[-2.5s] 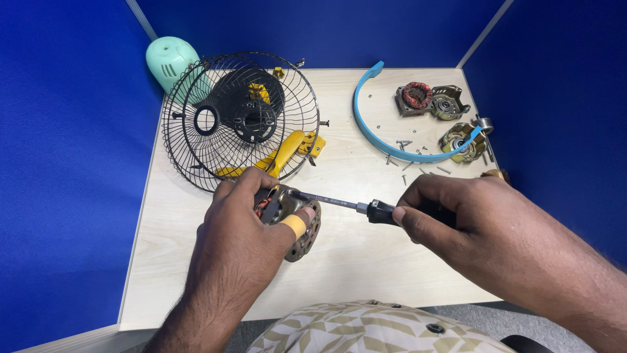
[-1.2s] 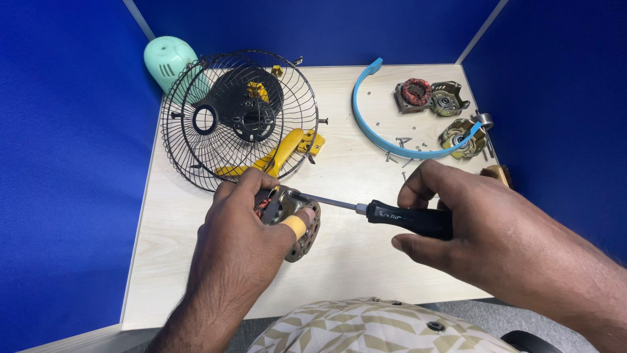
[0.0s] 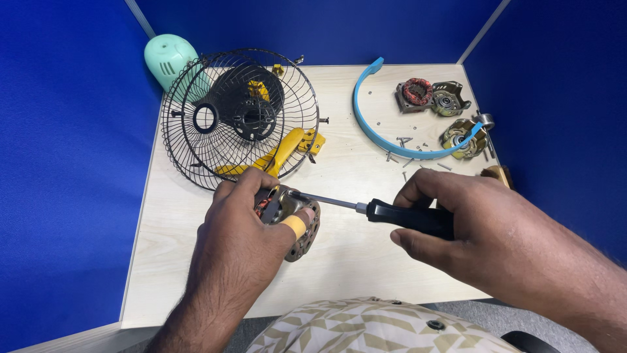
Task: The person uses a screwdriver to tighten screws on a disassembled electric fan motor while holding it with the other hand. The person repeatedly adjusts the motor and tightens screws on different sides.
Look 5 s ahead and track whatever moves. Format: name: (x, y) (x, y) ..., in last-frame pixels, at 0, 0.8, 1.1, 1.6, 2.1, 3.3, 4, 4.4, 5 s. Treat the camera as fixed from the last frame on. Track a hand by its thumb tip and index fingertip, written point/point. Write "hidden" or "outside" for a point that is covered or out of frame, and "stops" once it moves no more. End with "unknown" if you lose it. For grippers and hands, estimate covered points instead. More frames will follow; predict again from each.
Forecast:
right hand: (399, 241)/(411, 223) (403, 242)/(418, 222) (405, 232)/(418, 235) (402, 235)/(414, 232) (407, 234)/(420, 232) (400, 243)/(413, 234) stops

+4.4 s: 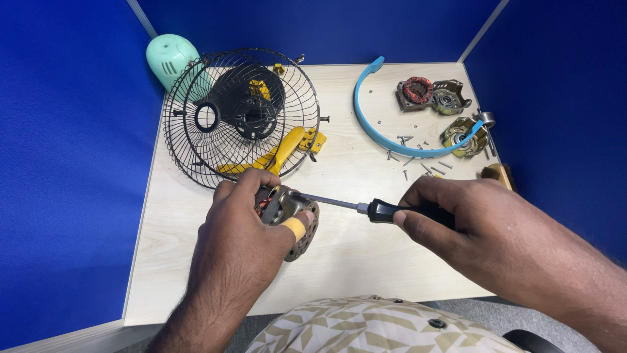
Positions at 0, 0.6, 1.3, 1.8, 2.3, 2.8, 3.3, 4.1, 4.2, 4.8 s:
metal fan motor: (287, 221) (287, 222) (288, 223) (289, 212) (292, 203) (302, 202) (302, 199) (300, 208) stops
black-handled screwdriver: (381, 212) (381, 214) (382, 216) (382, 215) (387, 211) (398, 219) (396, 231) (393, 225) (394, 219) (391, 237)
left hand: (311, 217)/(272, 195) (310, 221)/(271, 197) (312, 219)/(274, 195) (311, 213)/(275, 188) (313, 205)/(278, 175) (323, 211)/(292, 171) (324, 210)/(294, 170) (323, 215)/(293, 177) (322, 217)/(292, 181) (327, 214)/(297, 177)
right hand: (405, 230)/(417, 232) (403, 235)/(415, 233) (404, 241)/(414, 228) (395, 226)/(405, 238) (392, 233)/(403, 220) (403, 237)/(404, 207) (402, 229)/(396, 232) (406, 239)/(406, 232) (399, 236)/(396, 217) (395, 248)/(397, 236)

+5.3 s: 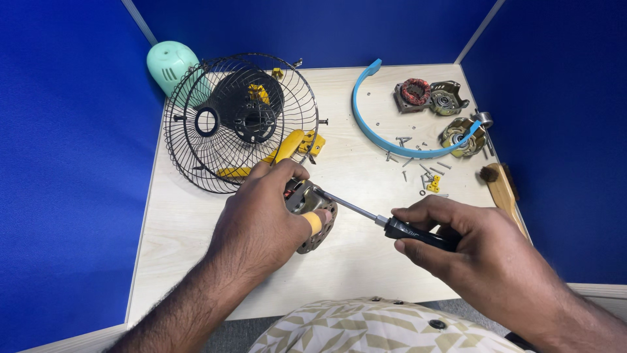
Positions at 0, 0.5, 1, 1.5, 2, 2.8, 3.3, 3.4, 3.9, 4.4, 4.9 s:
metal fan motor: (310, 212) (310, 215) (312, 214) (311, 213) (311, 210) (309, 214) (310, 219) (311, 219) (314, 219) (316, 211) (324, 210)
black-handled screwdriver: (398, 228) (395, 232) (397, 227) (400, 227) (395, 230) (397, 226) (395, 238) (396, 242) (397, 233) (399, 229) (402, 233)
left hand: (333, 217)/(302, 180) (330, 219)/(300, 185) (332, 220)/(299, 191) (333, 218)/(301, 183) (334, 217)/(301, 179) (334, 222)/(302, 185) (331, 227)/(299, 194) (333, 226)/(300, 194) (330, 228)/(302, 192) (339, 219)/(305, 185) (345, 222)/(314, 185)
right hand: (401, 252)/(403, 235) (400, 245)/(406, 236) (402, 250)/(406, 238) (407, 239)/(408, 232) (397, 256)/(403, 235) (406, 235)/(403, 238) (407, 249)/(408, 258) (407, 241)/(405, 251) (410, 251)/(412, 246) (409, 251)/(410, 234) (412, 238)/(410, 240)

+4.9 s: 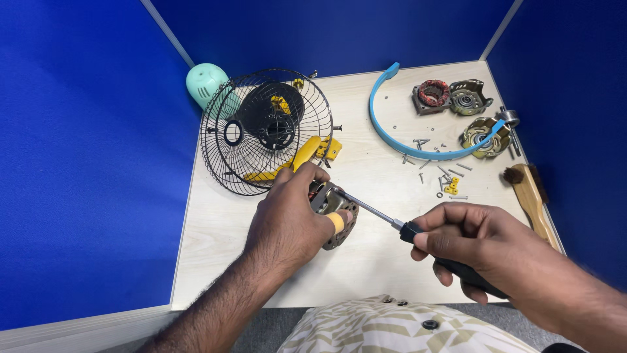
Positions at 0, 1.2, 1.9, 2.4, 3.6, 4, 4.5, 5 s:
metal fan motor: (332, 210) (380, 170) (352, 206) stops
black-handled screwdriver: (413, 233) (434, 167) (413, 199) (417, 225) stops
left hand: (351, 221)/(323, 186) (415, 196)/(348, 121) (372, 219)/(325, 183) (360, 219)/(324, 190) (354, 224)/(327, 198) (345, 218)/(327, 204) (341, 222)/(323, 209) (338, 221)/(322, 209)
right hand: (421, 239)/(421, 241) (430, 152)/(406, 179) (408, 212)/(414, 217) (416, 240)/(424, 221) (438, 169)/(438, 171) (443, 180)/(443, 180) (433, 184)/(440, 186) (433, 186)/(436, 188)

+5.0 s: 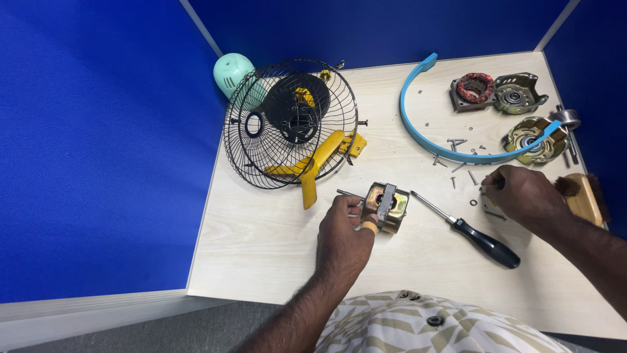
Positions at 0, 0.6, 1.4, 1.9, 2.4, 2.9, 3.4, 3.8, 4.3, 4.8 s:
metal fan motor: (385, 206) (386, 200) (388, 190) (388, 190) (388, 190) (388, 203) (392, 200) (391, 199) (394, 199) (396, 197)
long silver screw: hidden (426, 194) (458, 211) (442, 185) (421, 202) (409, 206) (406, 211) stops
left hand: (373, 219)/(359, 206) (423, 203)/(419, 182) (397, 201)/(401, 201) (432, 189)/(437, 197) (407, 210)/(413, 217) (370, 208)/(371, 208) (375, 205)/(374, 205) (381, 215)/(378, 220) (384, 214)/(379, 219) (386, 208)/(380, 213)
right hand: (487, 188)/(492, 191) (435, 189)/(444, 200) (466, 192)/(447, 184) (452, 170)/(448, 158) (434, 201)/(429, 201) (421, 206)/(416, 212) (417, 216)/(414, 212) (420, 215)/(417, 220) (416, 217)/(416, 219) (413, 215)/(410, 217)

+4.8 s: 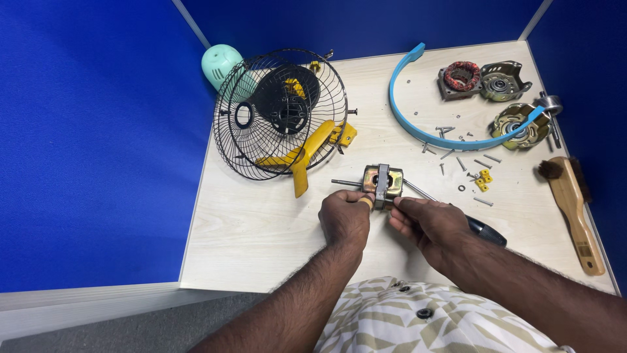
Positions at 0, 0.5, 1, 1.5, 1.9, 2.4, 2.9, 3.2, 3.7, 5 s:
metal fan motor: (382, 184) (383, 182) (383, 182) (382, 181) (382, 178) (381, 178) (380, 176) (380, 175) (381, 177) (393, 154)
left hand: (373, 197)/(368, 203) (373, 201)/(370, 200) (377, 204)/(375, 200) (373, 206)/(373, 196) (374, 203)/(372, 193) (374, 196)/(367, 195) (378, 198)/(370, 190) (380, 198)/(371, 192) (380, 198)/(371, 190) (404, 183)/(376, 99)
right hand: (400, 203)/(397, 206) (397, 202)/(394, 205) (398, 200)/(397, 202) (398, 200)/(397, 201) (399, 197)/(398, 199) (399, 196)/(399, 200) (397, 195)/(393, 197) (399, 200)/(397, 197) (396, 210)/(389, 151) (413, 154)/(412, 153)

